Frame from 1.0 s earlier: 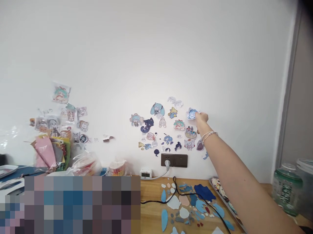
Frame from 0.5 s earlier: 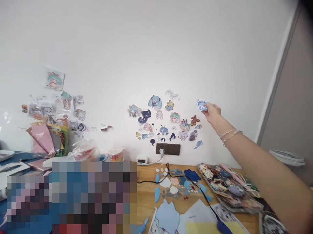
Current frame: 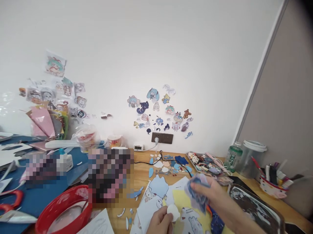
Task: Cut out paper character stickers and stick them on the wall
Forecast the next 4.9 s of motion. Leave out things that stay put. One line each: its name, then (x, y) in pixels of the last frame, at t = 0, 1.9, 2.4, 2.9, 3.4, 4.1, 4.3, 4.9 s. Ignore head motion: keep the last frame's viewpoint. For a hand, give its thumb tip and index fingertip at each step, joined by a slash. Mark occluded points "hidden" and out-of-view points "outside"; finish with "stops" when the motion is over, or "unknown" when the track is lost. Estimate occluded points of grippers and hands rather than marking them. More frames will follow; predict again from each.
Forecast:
blue-haired girl paper cutout: (198, 192) outside outside outside outside stops
small round white cutout: (173, 212) (163, 196) (167, 202) (171, 209) (174, 224) outside outside outside
left hand: (173, 207)/(174, 221) (164, 195)/(165, 205) unknown
right hand: (191, 180)/(192, 181) outside outside outside (183, 230)/(179, 214) outside outside outside

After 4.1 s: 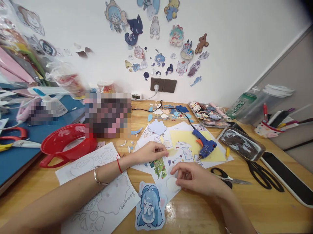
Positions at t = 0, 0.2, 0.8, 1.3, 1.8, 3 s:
small round white cutout: (173, 184) (176, 191) (177, 196) stops
left hand: (169, 153)/(166, 158) (169, 153)/(165, 158) (169, 152)/(163, 158) (170, 151)/(163, 158) (169, 151)/(162, 158) (182, 171)/(176, 168)
right hand: (179, 182)/(173, 177) (182, 190)/(175, 186) (188, 188)/(188, 185) (189, 116)/(190, 116) (188, 114)/(190, 113) (187, 163)/(185, 155)

